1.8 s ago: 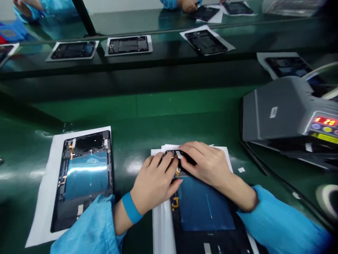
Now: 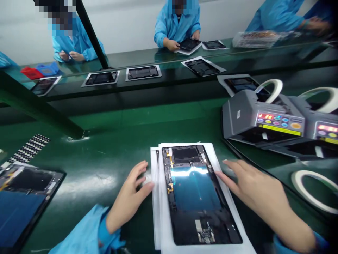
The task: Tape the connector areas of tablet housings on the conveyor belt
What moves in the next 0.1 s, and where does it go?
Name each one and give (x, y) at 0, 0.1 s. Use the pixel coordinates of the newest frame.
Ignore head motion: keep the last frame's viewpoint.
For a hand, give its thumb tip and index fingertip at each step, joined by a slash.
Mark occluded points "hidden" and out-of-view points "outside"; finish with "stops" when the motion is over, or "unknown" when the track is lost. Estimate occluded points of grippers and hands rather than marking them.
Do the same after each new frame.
left hand: (152, 178)/(151, 163) (146, 182)/(151, 171)
right hand: (215, 171)/(218, 164) (221, 175)/(221, 175)

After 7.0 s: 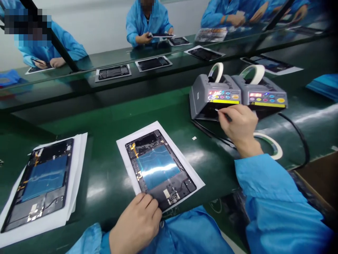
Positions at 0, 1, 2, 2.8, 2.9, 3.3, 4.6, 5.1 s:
black tablet housing on a white sheet: (160, 169) (157, 178) (156, 175) stops
small piece of white tape: (217, 111) (174, 143) (167, 153) (166, 156) (166, 156) (166, 156) (166, 155) (164, 146)
left hand: (157, 214)/(155, 221) (160, 147)/(156, 149) (164, 145)/(164, 148) (163, 146)/(164, 148) (163, 146)/(165, 148) (161, 146)/(162, 147) (159, 145)/(161, 149) (159, 146)/(160, 150)
right hand: (218, 115)/(216, 116) (177, 143)/(174, 143) (169, 150)/(166, 143) (168, 150)/(163, 143) (168, 150)/(163, 143) (168, 150)/(164, 144) (168, 150)/(164, 146) (167, 141)/(165, 141)

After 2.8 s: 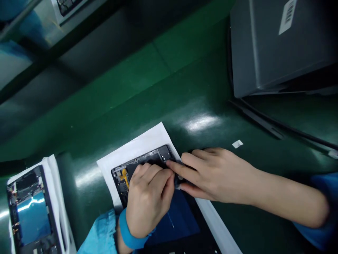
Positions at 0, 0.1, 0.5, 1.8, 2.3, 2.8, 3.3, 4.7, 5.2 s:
small piece of white tape: (178, 187) (178, 187) (177, 186) (177, 188) (171, 167) (171, 165) (170, 164) stops
left hand: (170, 175)/(173, 177) (170, 175)/(173, 177) (166, 175)/(169, 175) (163, 173)/(167, 176) (163, 172)/(166, 176) (162, 172)/(166, 177) (162, 172)/(166, 177) (167, 167)/(163, 173) (164, 165)/(159, 172)
right hand: (181, 178)/(170, 161) (180, 178)/(170, 160) (180, 180)/(172, 165) (181, 186)/(172, 171) (176, 166)/(172, 163) (175, 163)/(173, 164) (173, 164)/(172, 166) (203, 180)/(190, 169) unknown

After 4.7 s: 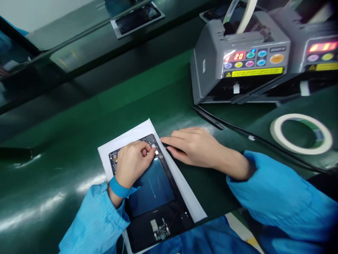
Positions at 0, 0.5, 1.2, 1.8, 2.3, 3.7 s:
black tablet housing on a white sheet: (149, 190) (149, 190) (148, 196) (133, 195) (128, 197) (146, 192)
small piece of white tape: (305, 88) (305, 88) (148, 180) (112, 159) (112, 161) (116, 158)
left hand: (152, 149)/(149, 154) (149, 147)/(145, 154) (114, 178)/(115, 166) (118, 180)/(120, 166) (118, 180)/(119, 166) (110, 206)/(114, 195)
right hand: (171, 147)/(164, 144) (291, 99)/(321, 78) (162, 172)/(153, 171) (120, 157)/(116, 156) (120, 159)/(117, 158) (159, 150)/(152, 148)

